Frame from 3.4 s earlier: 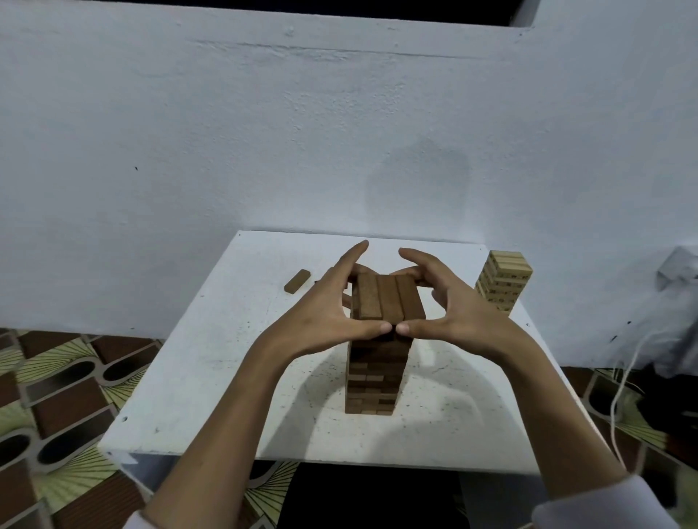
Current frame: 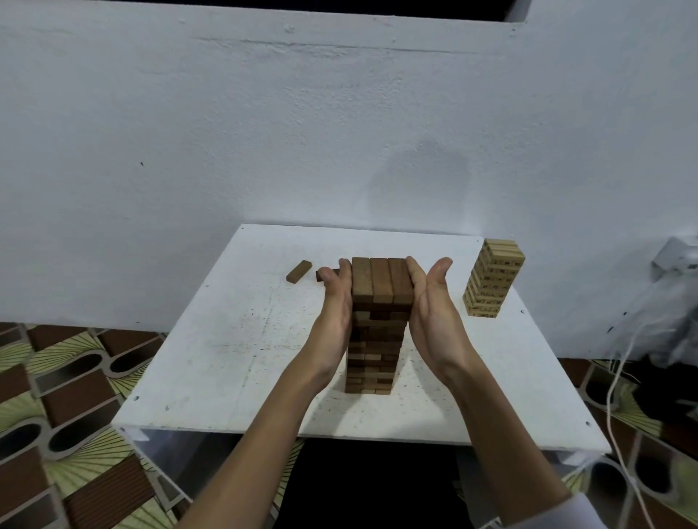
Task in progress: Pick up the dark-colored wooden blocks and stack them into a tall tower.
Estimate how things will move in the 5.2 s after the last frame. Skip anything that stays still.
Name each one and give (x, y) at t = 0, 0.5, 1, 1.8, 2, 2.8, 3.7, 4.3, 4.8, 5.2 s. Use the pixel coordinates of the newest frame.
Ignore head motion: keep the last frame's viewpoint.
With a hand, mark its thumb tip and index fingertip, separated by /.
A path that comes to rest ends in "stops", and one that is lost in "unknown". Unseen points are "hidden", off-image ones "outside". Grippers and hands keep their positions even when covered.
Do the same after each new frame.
tan wooden block: (299, 272) (299, 272) (299, 272) (299, 272) (298, 269) (289, 300) (275, 335) (280, 326) (286, 328) (287, 328)
dark brown wooden block: (322, 276) (322, 276) (322, 276) (322, 276) (324, 271) (299, 299) (283, 333) stops
reddish-brown wooden block: (342, 287) (342, 287) (342, 287) (342, 287) (344, 288) (319, 308) (297, 335) (286, 345) stops

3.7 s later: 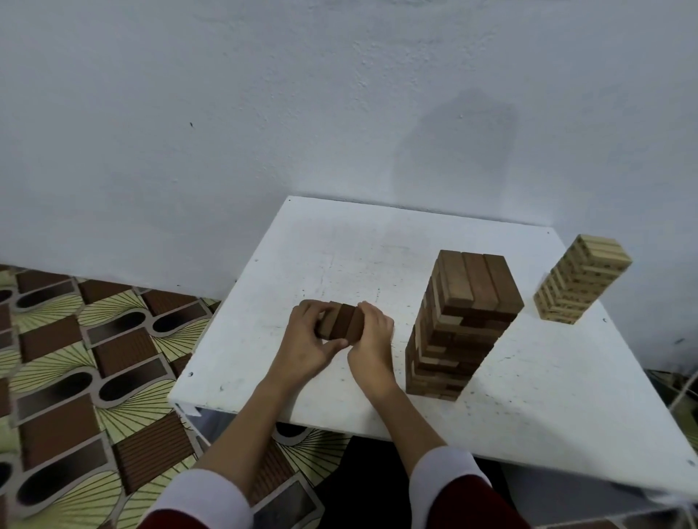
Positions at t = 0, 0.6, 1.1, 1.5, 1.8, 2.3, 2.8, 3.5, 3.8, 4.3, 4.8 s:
tan wooden block: (328, 321) (335, 312) (340, 314) (340, 314) (340, 314) (339, 314) (334, 314) (342, 196) (443, 196) (478, 250) (480, 251)
dark brown wooden block: (341, 322) (338, 322) (340, 325) (339, 325) (339, 325) (339, 325) (336, 325) (346, 210) (452, 212) (486, 265) (484, 266)
reddish-brown wooden block: (354, 325) (343, 334) (340, 338) (340, 338) (340, 337) (340, 338) (339, 337) (352, 227) (455, 231) (486, 282) (485, 284)
left hand: (351, 341)/(339, 306) (334, 349)/(331, 297) (347, 350)/(335, 296) (343, 348)/(332, 296) (348, 350)/(334, 297) (347, 350)/(334, 297) (349, 348)/(327, 292) (366, 243)/(326, 163) (469, 254)/(435, 152) (499, 303)/(478, 200) (483, 307)/(454, 207)
right hand: (367, 346)/(356, 311) (369, 341)/(362, 306) (372, 328)/(363, 313) (369, 330)/(361, 315) (369, 332)/(361, 314) (369, 332)/(360, 316) (370, 326)/(361, 313) (382, 230)/(366, 178) (470, 249)/(469, 162) (503, 300)/(496, 223) (495, 312)/(501, 222)

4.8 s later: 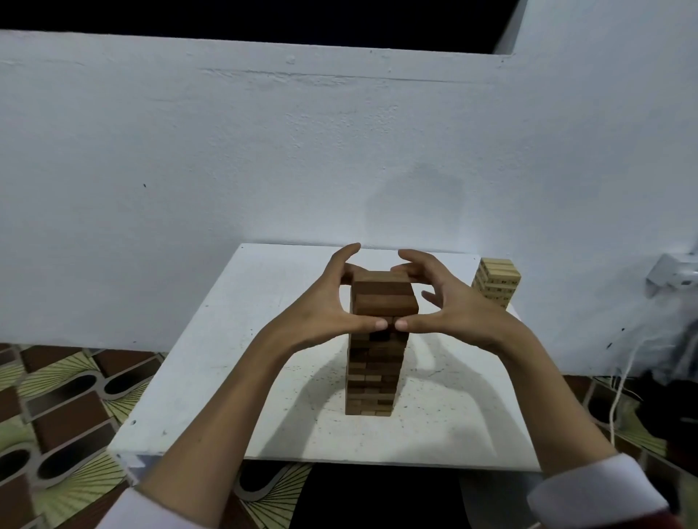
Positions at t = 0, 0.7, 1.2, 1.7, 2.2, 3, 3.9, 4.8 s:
right hand: (393, 325)/(395, 252) (385, 326)/(390, 256) (444, 267)/(407, 259) (445, 266)/(400, 267) (443, 272)/(403, 266) (422, 281)/(386, 285) (400, 312)/(398, 267) (434, 281)/(398, 268)

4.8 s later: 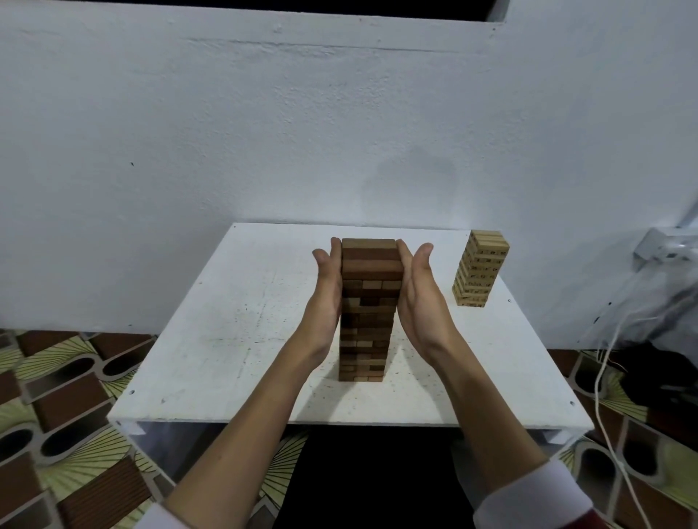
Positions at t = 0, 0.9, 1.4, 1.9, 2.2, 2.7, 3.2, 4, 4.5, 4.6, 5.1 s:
left hand: (322, 245)/(362, 232) (363, 388)/(345, 317) (360, 388)/(343, 313) (362, 386)/(340, 309) (364, 370)/(338, 298) (363, 362)/(340, 293) (363, 359)/(339, 290) (364, 361)/(342, 290) (367, 360)/(342, 289) stops
right hand: (421, 241)/(388, 236) (369, 382)/(388, 320) (362, 385)/(376, 318) (364, 385)/(379, 313) (364, 370)/(376, 307) (363, 360)/(377, 299) stops

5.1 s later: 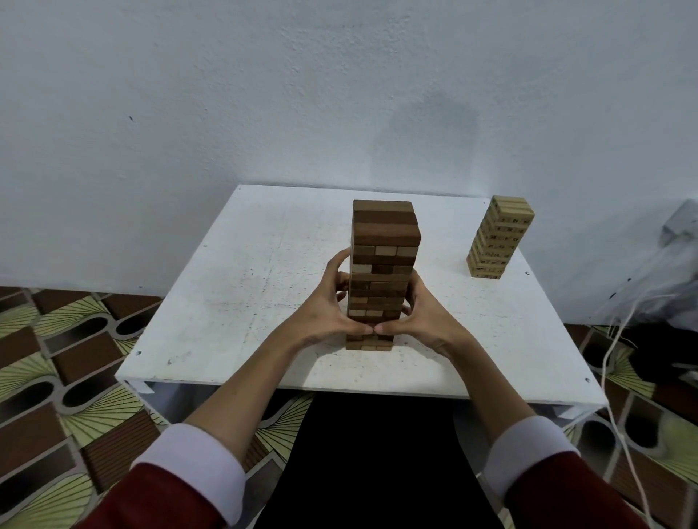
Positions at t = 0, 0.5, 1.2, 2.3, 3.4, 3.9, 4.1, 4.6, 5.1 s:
dark wooden block tower: (381, 275) (381, 275) (381, 275) (381, 275) (380, 274) (378, 271) (376, 270) (364, 254) (342, 230)
tan wooden block: (383, 206) (383, 206) (383, 206) (383, 206) (383, 208) (381, 206) (379, 204) (366, 191) (343, 171)
dark brown wooden block: (384, 217) (384, 217) (384, 217) (384, 217) (384, 220) (382, 217) (380, 216) (367, 201) (343, 180)
reddish-brown wooden block: (386, 232) (386, 232) (386, 232) (386, 232) (386, 235) (384, 232) (382, 230) (367, 215) (343, 193)
left hand: (374, 331)/(356, 253) (376, 338)/(355, 256) (322, 281)/(352, 275) (339, 317)/(336, 277) (368, 353)/(348, 272) (369, 349)/(346, 269) (366, 347)/(346, 268) (356, 329)/(340, 258) (339, 300)/(325, 239)
right hand: (374, 331)/(386, 266) (370, 333)/(383, 265) (427, 281)/(382, 269) (410, 312)/(409, 279) (368, 353)/(383, 280) (363, 351)/(377, 280) (360, 348)/(374, 281) (350, 330)/(363, 270) (334, 304)/(343, 252)

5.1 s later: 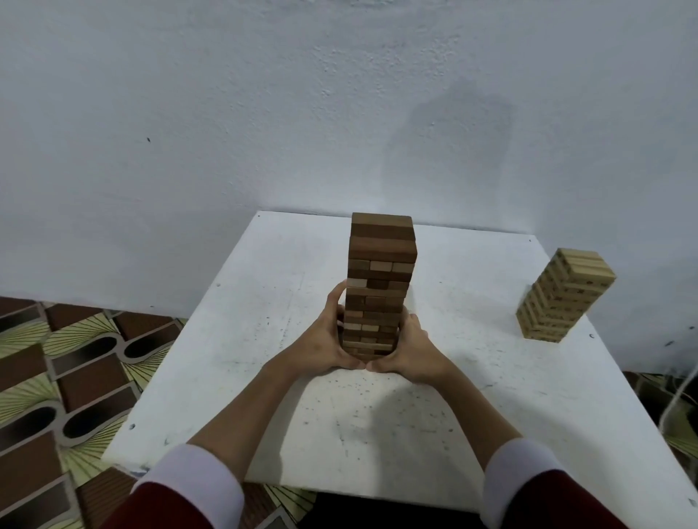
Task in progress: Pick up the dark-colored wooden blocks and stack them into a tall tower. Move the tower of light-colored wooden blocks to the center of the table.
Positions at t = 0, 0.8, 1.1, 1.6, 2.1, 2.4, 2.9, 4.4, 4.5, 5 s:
dark wooden block tower: (377, 287) (347, 257) (340, 252) (339, 251) stops
light wooden block tower: (564, 296) (564, 296) (564, 296) (564, 296) (564, 296) (564, 296) (564, 296) (561, 295) (559, 296) (520, 304)
tan wooden block: (382, 219) (349, 194) (342, 190) stops
dark brown wooden block: (383, 231) (348, 204) (341, 200) (339, 199) stops
reddish-brown wooden block: (383, 248) (348, 217) (340, 212) (337, 211) stops
left hand: (368, 366)/(354, 288) (341, 333)/(336, 265) (334, 328)/(329, 265) (335, 328)/(326, 263) (332, 320)/(280, 283) (347, 356)/(326, 327) (500, 370)/(482, 325) (545, 343)/(527, 289) (541, 344)/(525, 289) (508, 353)/(494, 296)
right hand: (362, 369)/(374, 304) (335, 335)/(348, 276) (333, 328)/(346, 271) (334, 325)/(351, 265) (346, 339)/(382, 279) (449, 358)/(452, 336) (587, 372)/(598, 358) (543, 343)/(545, 297) (541, 344)/(543, 298) (507, 354)/(508, 303)

